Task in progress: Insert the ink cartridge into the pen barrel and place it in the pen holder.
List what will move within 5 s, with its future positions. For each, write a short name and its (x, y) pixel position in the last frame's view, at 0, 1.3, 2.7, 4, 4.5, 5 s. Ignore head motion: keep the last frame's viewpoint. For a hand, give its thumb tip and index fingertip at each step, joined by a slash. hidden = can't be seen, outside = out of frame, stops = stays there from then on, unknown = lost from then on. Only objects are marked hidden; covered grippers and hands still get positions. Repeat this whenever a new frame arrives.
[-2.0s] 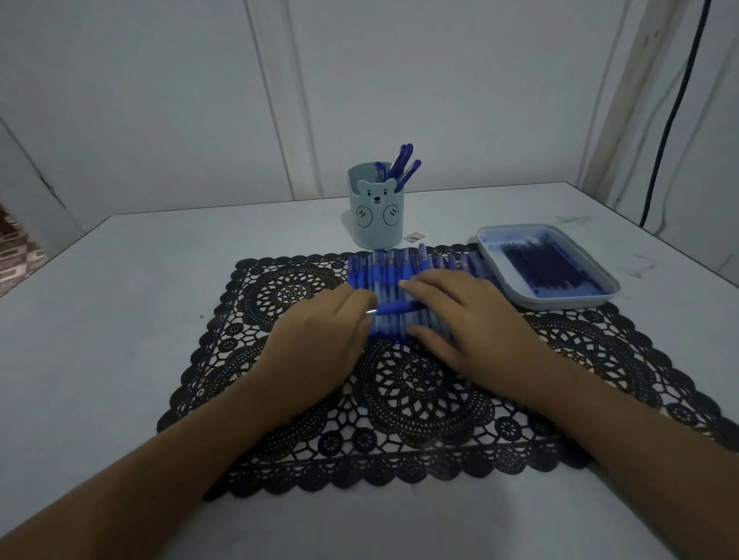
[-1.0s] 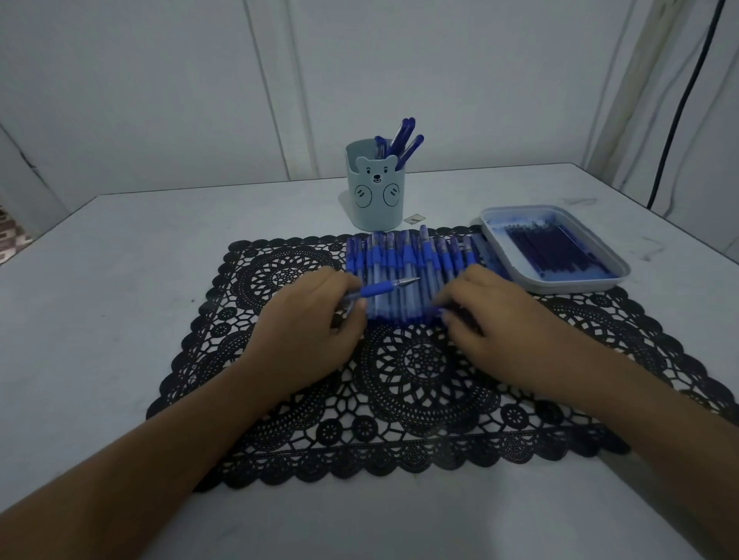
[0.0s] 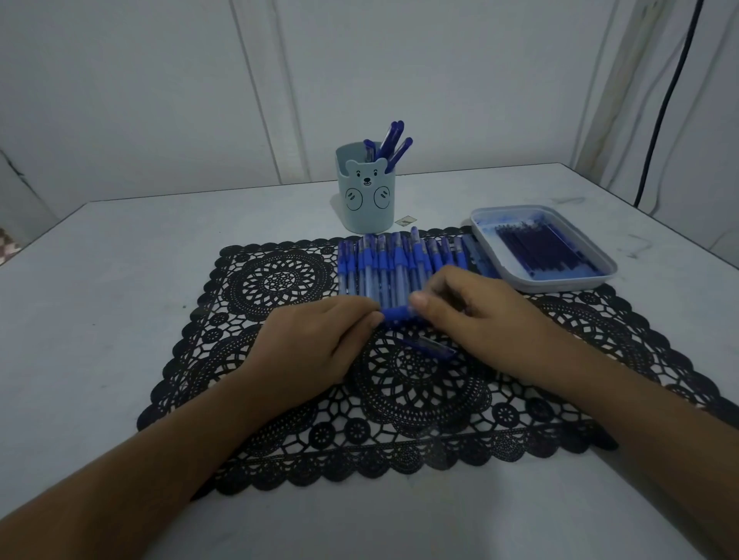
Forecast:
blue-grip pen barrel: (388, 315) (373, 302) (371, 302) (360, 287) stops
dark blue ink cartridge: hidden hidden hidden hidden (517, 245) (516, 176)
empty clear ink cartridge: hidden (412, 291) (415, 291) (483, 266) stops
left hand: (381, 305)/(383, 313) (369, 296)/(378, 299) (370, 298)/(378, 294) (360, 288)/(364, 281) stops
right hand: (412, 294)/(417, 314) (430, 277)/(428, 281) (442, 298)/(422, 300) (494, 246)/(500, 246) (516, 266)/(537, 270) (503, 204)/(508, 213)

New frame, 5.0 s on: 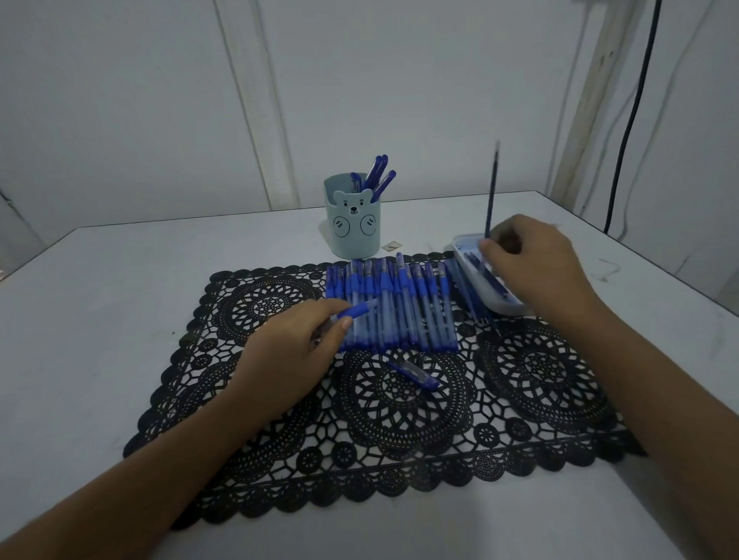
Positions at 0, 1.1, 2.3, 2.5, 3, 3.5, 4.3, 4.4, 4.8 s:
blue-grip pen barrel: (349, 313) (351, 315) (353, 318) (353, 318) (354, 320) (361, 327) (367, 333) stops
dark blue ink cartridge: (491, 208) (448, 255) (388, 302) (388, 303) (389, 306) (392, 315) hidden hidden hidden
silver pen tip cone: hidden hidden hidden hidden (412, 329) (406, 311) (406, 322) (399, 325) (407, 322)
left hand: (349, 317)/(354, 304) (351, 317)/(360, 306) (353, 321)/(364, 309) (352, 323)/(363, 311) (355, 325)/(363, 311) (360, 329)/(369, 317) (366, 335)/(376, 327) stops
right hand: (480, 234)/(485, 242) (411, 280)/(401, 278) (419, 286)/(416, 288) (417, 297)/(412, 305) (411, 323)/(403, 325) (410, 304)/(401, 302) (391, 325)/(398, 323) (393, 320)/(403, 334) (392, 324)/(399, 329)

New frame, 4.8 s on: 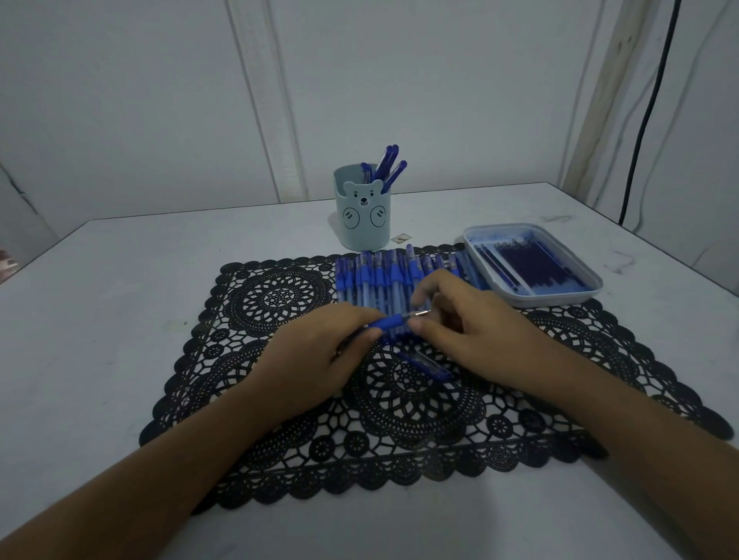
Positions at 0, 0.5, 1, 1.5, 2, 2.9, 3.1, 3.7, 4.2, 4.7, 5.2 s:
blue-grip pen barrel: (381, 323) (383, 326) (369, 314) (374, 318) (379, 324) (338, 116) (356, 166) (353, 175) stops
blue-grip pen barrel: (341, 293) (341, 293) (341, 293) (341, 293) (341, 293) (341, 293) (341, 293) (341, 293) (319, 289) (377, 338) (372, 343)
clear blue pen cap: (428, 366) (428, 366) (422, 363) (443, 293) (414, 313) (326, 72) (352, 139) (353, 161) stops
clear blue pen cap: (341, 267) (341, 267) (341, 267) (341, 267) (341, 267) (341, 267) (341, 267) (341, 267) (333, 269) (403, 333) (395, 343)
silver pen tip cone: (419, 313) (412, 307) (406, 302) (413, 306) hidden hidden hidden hidden hidden hidden hidden
left hand: (378, 327)/(389, 318) (377, 325)/(383, 319) (369, 318)/(375, 307) (374, 322)/(378, 310) (372, 322)/(379, 324) (333, 85)/(331, 92) (352, 144)/(347, 139) (345, 280)/(333, 288) (329, 288)/(314, 293) (367, 342)/(370, 338) (370, 344)/(374, 334)
right hand: (404, 314)/(411, 319) (404, 313)/(415, 333) (402, 361)/(408, 353) (423, 296)/(417, 289) (397, 320)/(390, 308) (414, 300)/(409, 264) (415, 302)/(411, 266) (415, 304)/(411, 268) (417, 301)/(414, 269) (394, 345)/(390, 323) (390, 349)/(393, 349)

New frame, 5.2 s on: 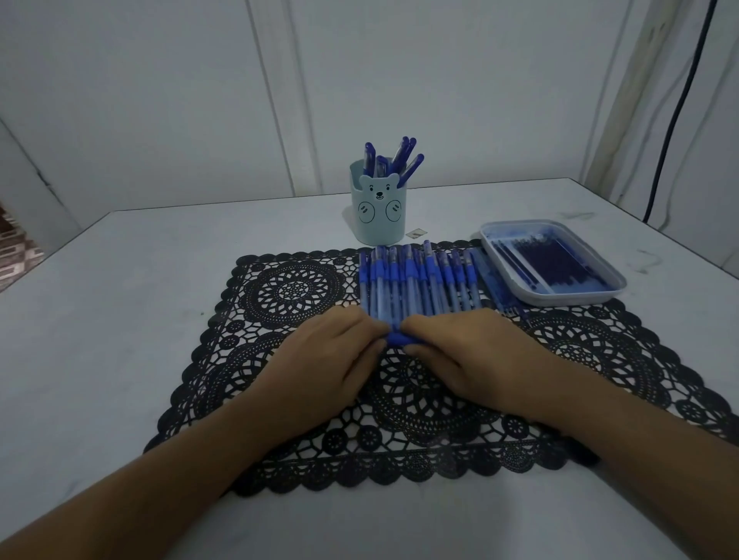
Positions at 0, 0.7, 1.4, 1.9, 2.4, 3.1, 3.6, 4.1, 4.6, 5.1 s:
blue-grip pen barrel: (390, 338) (395, 335) (368, 315) (392, 336) (385, 331) (371, 318) (367, 315) (381, 325) (359, 303) (362, 303)
clear blue pen cap: (410, 338) (416, 335) (439, 347) (456, 355) stops
empty clear ink cartridge: hidden hidden hidden hidden hidden (414, 300) (408, 294) (424, 309) (534, 226) (497, 277)
silver pen tip cone: hidden hidden (410, 303) (430, 330) (432, 317) (453, 293) (421, 362) hidden hidden hidden
left hand: (384, 339)/(388, 329) (385, 335)/(385, 329) (362, 316)/(365, 310) (383, 332)/(387, 323) (378, 327)/(387, 323) (367, 316)/(374, 317) (361, 310)/(371, 310) (375, 320)/(385, 318) (348, 304)/(359, 297) (350, 307)/(359, 303)
right hand: (405, 344)/(407, 345) (406, 334)/(398, 337) (435, 321)/(419, 314) (420, 307)/(443, 347) (418, 327)/(420, 319) (440, 296)/(440, 288) (415, 366)/(395, 344) (431, 307)/(424, 308) (532, 244)/(532, 254) (511, 253)/(522, 256)

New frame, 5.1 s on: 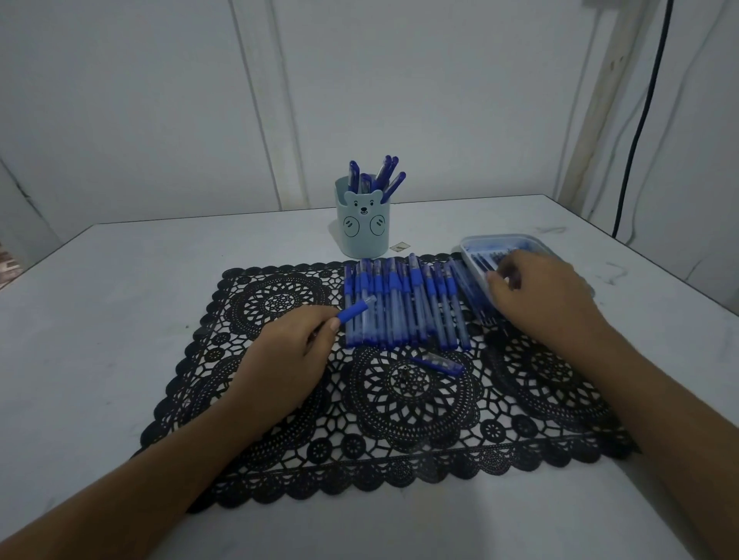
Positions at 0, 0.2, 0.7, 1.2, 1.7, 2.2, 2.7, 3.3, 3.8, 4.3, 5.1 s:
blue-grip pen barrel: (345, 314) (347, 314) (348, 314) (354, 319) (356, 320) (354, 320) (354, 319) (355, 320) (361, 326) (371, 338) (374, 339)
dark blue ink cartridge: hidden hidden (497, 269) (457, 238) (456, 258) (457, 262) (412, 289) (393, 302) (395, 310) hidden hidden
silver pen tip cone: hidden hidden hidden hidden hidden hidden hidden (401, 370) (407, 306) (406, 332) (409, 333)
left hand: (335, 319)/(344, 314) (336, 318)/(345, 314) (336, 321)/(345, 315) (347, 322)/(356, 317) (347, 321)/(361, 315) (346, 321)/(359, 315) (348, 321)/(361, 315) (350, 322)/(360, 316) (352, 326)/(363, 323) (360, 338)/(373, 334) (361, 341)/(373, 336)
right hand: (487, 266)/(499, 269) (521, 269)/(523, 276) (511, 281)/(522, 292) (439, 268)/(433, 264) (428, 276)/(423, 271) (425, 282)/(417, 275) (444, 263)/(435, 267) (391, 368)/(380, 359) (410, 303)/(401, 297) (404, 321)/(409, 325) (403, 311)/(411, 337)

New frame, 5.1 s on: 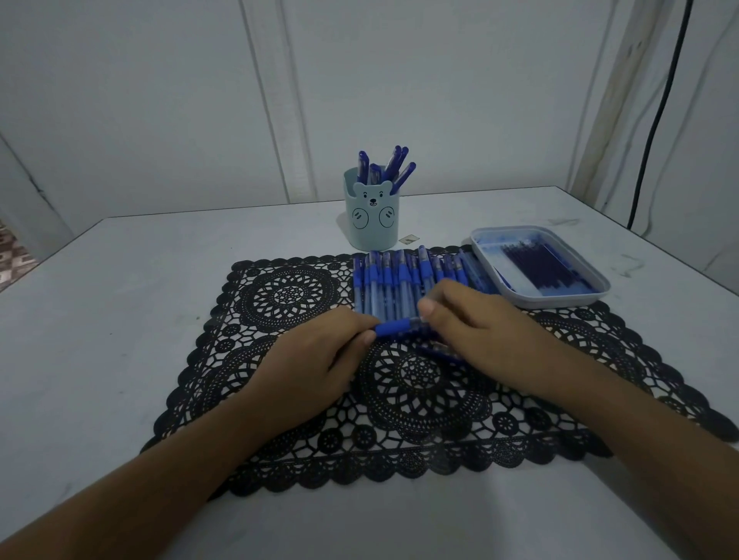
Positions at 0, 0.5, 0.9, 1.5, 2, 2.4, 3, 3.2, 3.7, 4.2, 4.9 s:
blue-grip pen barrel: (385, 330) (386, 332) (385, 331) (387, 333) (387, 330) (376, 317) (370, 315) (370, 315) (373, 323) (375, 320) (311, 93)
clear blue pen cap: (442, 353) (442, 353) (442, 353) (442, 353) (442, 353) (442, 353) (444, 296) (441, 293) (418, 309) (410, 307) (280, 30)
silver pen tip cone: (420, 324) (425, 325) (424, 326) (424, 326) (423, 326) (415, 308) (411, 302) (409, 302) hidden hidden hidden
left hand: (372, 332)/(384, 328) (374, 333)/(387, 330) (374, 332)/(386, 327) (377, 332)/(388, 327) (374, 330)/(384, 322) (365, 321)/(373, 315) (362, 318)/(369, 312) (360, 319)/(368, 311) (373, 327)/(376, 318) (375, 322)/(381, 315) (305, 78)/(304, 77)
right hand: (414, 302)/(422, 329) (415, 298)/(430, 339) (414, 310)/(427, 329) (413, 314)/(426, 338) (418, 303)/(443, 341) (429, 299)/(455, 325) (440, 294)/(433, 290) (436, 291)/(432, 290) (413, 311)/(404, 306) (407, 310)/(395, 302) (414, 311)/(413, 275)

